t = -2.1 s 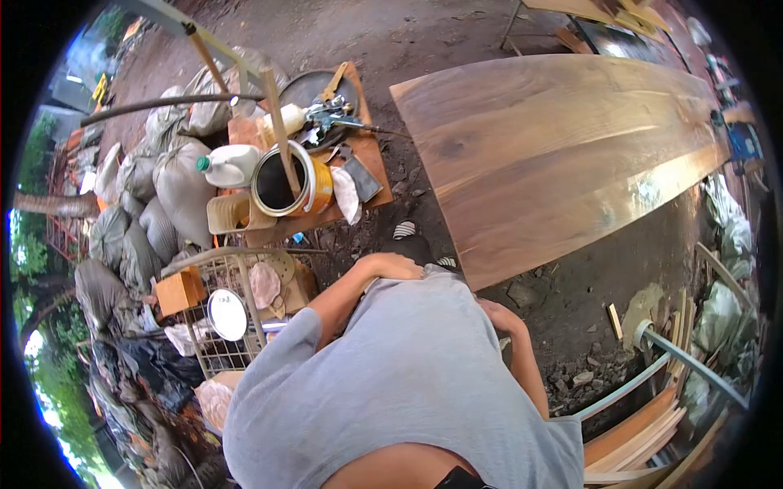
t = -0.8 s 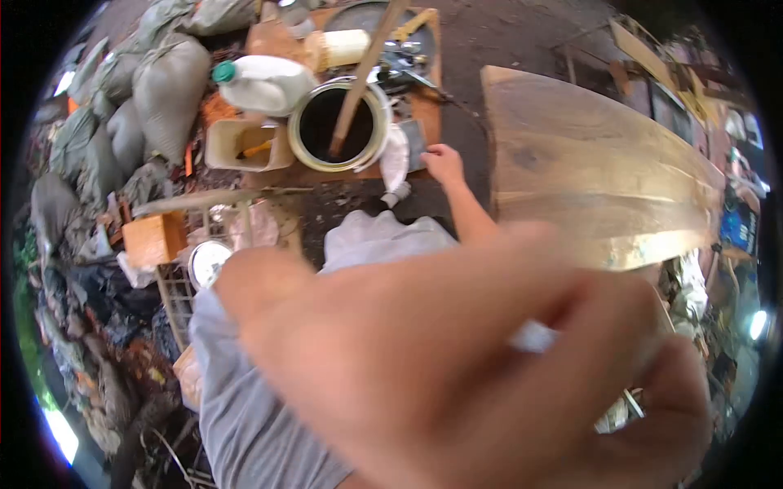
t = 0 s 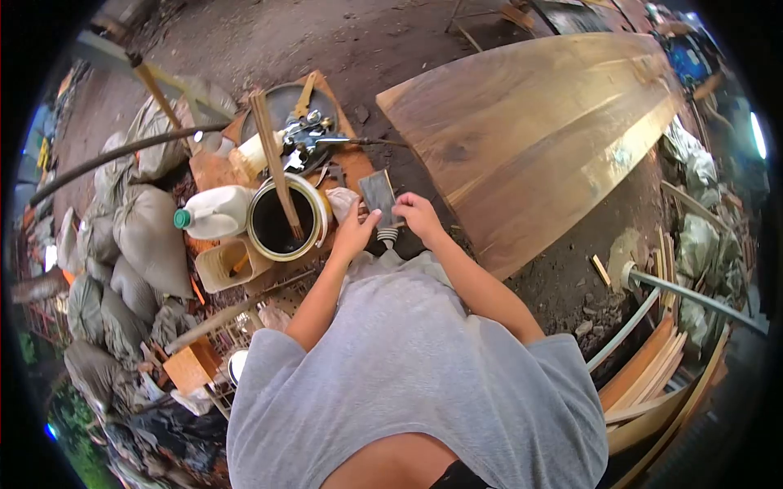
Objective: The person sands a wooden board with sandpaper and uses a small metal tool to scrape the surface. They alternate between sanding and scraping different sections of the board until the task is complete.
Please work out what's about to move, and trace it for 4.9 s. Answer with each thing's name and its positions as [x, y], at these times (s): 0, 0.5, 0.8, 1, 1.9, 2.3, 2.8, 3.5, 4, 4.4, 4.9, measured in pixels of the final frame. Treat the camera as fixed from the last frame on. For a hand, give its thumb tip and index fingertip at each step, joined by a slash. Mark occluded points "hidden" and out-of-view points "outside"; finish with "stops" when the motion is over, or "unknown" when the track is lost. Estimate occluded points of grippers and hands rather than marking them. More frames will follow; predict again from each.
gray sandpaper block: [378, 197] [416, 219] [413, 205] [495, 199] [567, 196] [559, 189] [610, 164] [639, 147] [586, 141] [475, 210] [528, 134]
left hand: [380, 214]/[366, 199] [409, 218]/[412, 217] [407, 214]/[410, 216] [444, 223]/[442, 187] [489, 240]/[463, 215] [474, 248]/[480, 249] [476, 242]/[480, 247] [480, 240]/[478, 246] [477, 241]/[475, 244] [467, 244]/[470, 244] [470, 243]/[473, 241]
right hand: [395, 207]/[397, 207] [422, 233]/[430, 206] [423, 218]/[415, 195] [493, 216]/[497, 192] [569, 211]/[577, 195] [552, 212]/[555, 189] [604, 165]/[609, 154] [629, 147]/[632, 139] [589, 162]/[585, 144] [493, 232]/[481, 216] [539, 113]/[538, 99]

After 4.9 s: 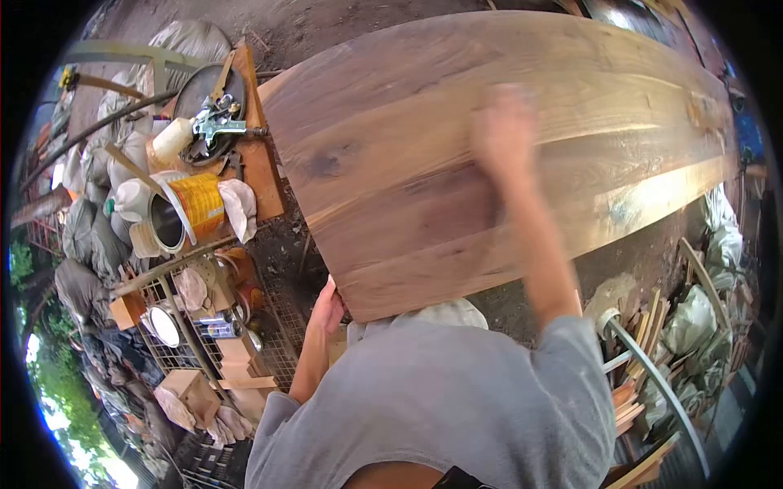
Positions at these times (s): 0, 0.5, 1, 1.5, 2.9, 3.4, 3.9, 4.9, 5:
gray sandpaper block: [447, 150] [548, 77] [367, 101] [280, 148] hidden hidden hidden hidden hidden
left hand: [330, 273]/[348, 268] [331, 277]/[350, 275] [327, 274]/[346, 271] [329, 277]/[346, 276] [354, 34]/[348, 37] [354, 39]/[350, 41] [349, 38]/[351, 41] [366, 29]/[363, 33] [367, 30]/[364, 33]
right hand: [479, 120]/[486, 97] [517, 77]/[531, 66] [352, 143]/[349, 107] [288, 184]/[271, 156] unknown

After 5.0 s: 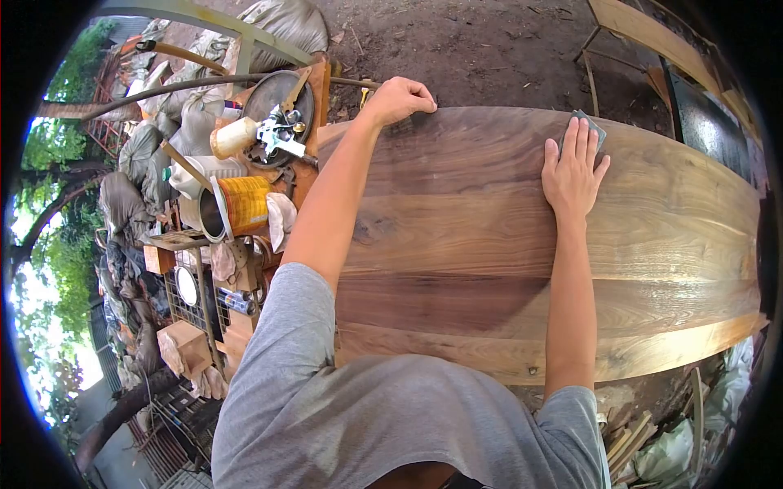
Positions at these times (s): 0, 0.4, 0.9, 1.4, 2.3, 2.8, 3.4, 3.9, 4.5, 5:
left hand: [433, 107]/[429, 108] [429, 108]/[427, 109] [418, 110]/[416, 111] [382, 96]/[389, 102] [410, 112]/[409, 112] [388, 103]/[388, 109] [390, 112]/[393, 113] [388, 115]/[387, 114] [390, 115]/[387, 114] [400, 113]/[398, 112]

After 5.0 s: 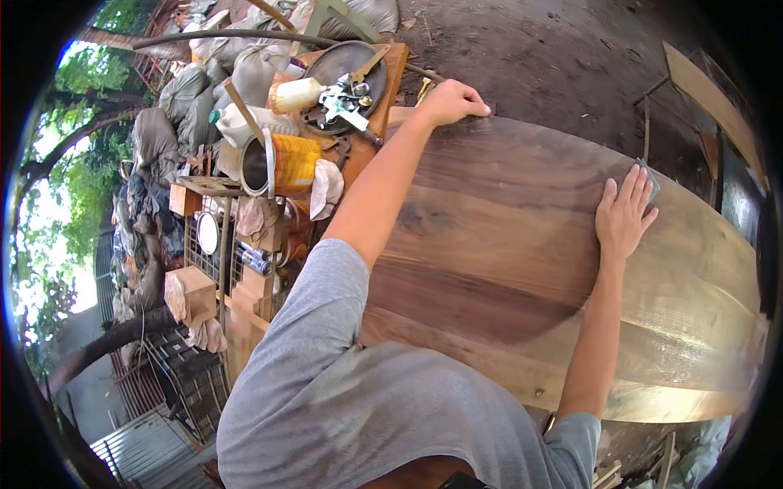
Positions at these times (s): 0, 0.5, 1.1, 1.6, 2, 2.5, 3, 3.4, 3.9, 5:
gray sandpaper block: [642, 182] [643, 182] [643, 181] [638, 183] [600, 184] [323, 229] [352, 272] [365, 274] stops
flat brass-colored metal wrench: [368, 65] [368, 65] [368, 65] [368, 65] [368, 65] [368, 65] [370, 69] [386, 51] [562, 117] [517, 102]
left hand: [480, 115]/[478, 113] [456, 102]/[452, 108] [464, 115]/[456, 112] [463, 115]/[459, 111] [454, 103]/[447, 107] [323, 224]/[330, 206] [345, 268]/[358, 264] [358, 273]/[369, 267] [361, 268]/[376, 263] [359, 265]/[377, 260]

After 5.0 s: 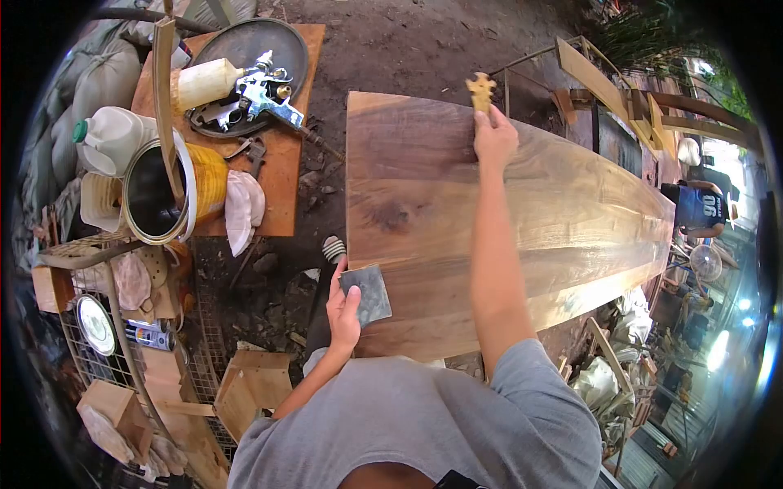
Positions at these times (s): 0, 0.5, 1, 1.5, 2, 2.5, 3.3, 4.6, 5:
gray sandpaper block: [365, 295] [366, 296] [365, 296] [365, 296] [362, 295] [363, 295] [362, 295] [399, 269] [574, 264]
flat brass-colored metal wrench: [481, 94] [458, 89] [468, 91] [461, 87] [431, 80] [469, 89] [432, 81] [286, 51] [286, 51]
left hand: [351, 286]/[363, 274] [355, 286]/[366, 275] [354, 287]/[363, 273] [353, 286]/[362, 272] [353, 287]/[364, 274] [350, 287]/[361, 275] [351, 288]/[362, 275] [390, 263]/[399, 265] [524, 200]/[528, 175]
right hand: [478, 111]/[490, 104] [461, 107]/[473, 100] [461, 109]/[472, 102] [451, 107]/[464, 100] [432, 102]/[445, 93] [461, 106]/[471, 100] [423, 99]/[430, 97] [434, 300]/[451, 237] [560, 276]/[587, 255]

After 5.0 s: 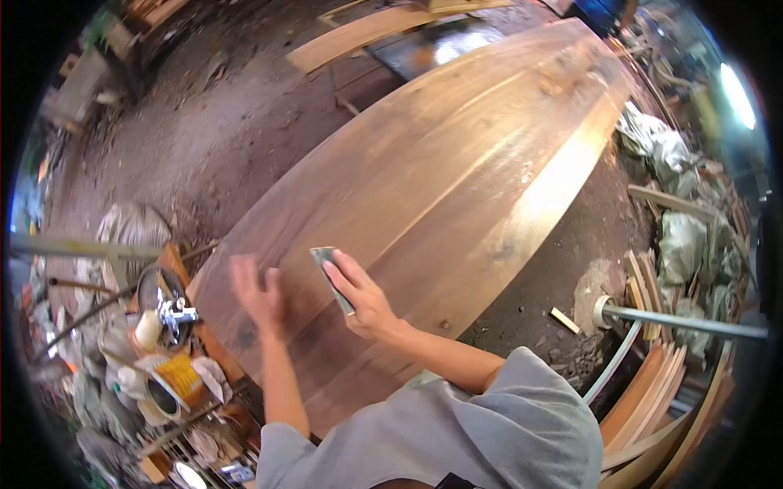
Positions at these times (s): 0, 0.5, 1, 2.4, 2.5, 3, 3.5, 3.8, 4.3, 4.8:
gray sandpaper block: [333, 280] [462, 258] [466, 263] [305, 392] [308, 388] [321, 376] [499, 166] [516, 105] [523, 79] [523, 78]
flat brass-colored metal wrench: [163, 282] hidden hidden [163, 288] [163, 287] [127, 242] [552, 152] [575, 114] [527, 43] [507, 28]
left hand: [270, 270]/[250, 257] [259, 235]/[235, 230] [409, 265]/[394, 237] [306, 392]/[301, 388] [311, 389]/[304, 384] [326, 378]/[322, 373] [504, 167]/[493, 165] [521, 104]/[507, 101] [525, 77]/[512, 75] [525, 77]/[515, 75]
right hand: [339, 298]/[327, 264] [459, 279]/[459, 247] [461, 284]/[465, 252] [168, 295]/[173, 280] [168, 296]/[175, 281] [145, 246]/[148, 254] [567, 170]/[555, 161] [580, 124]/[575, 124] [532, 53]/[530, 53] [514, 35]/[514, 36]

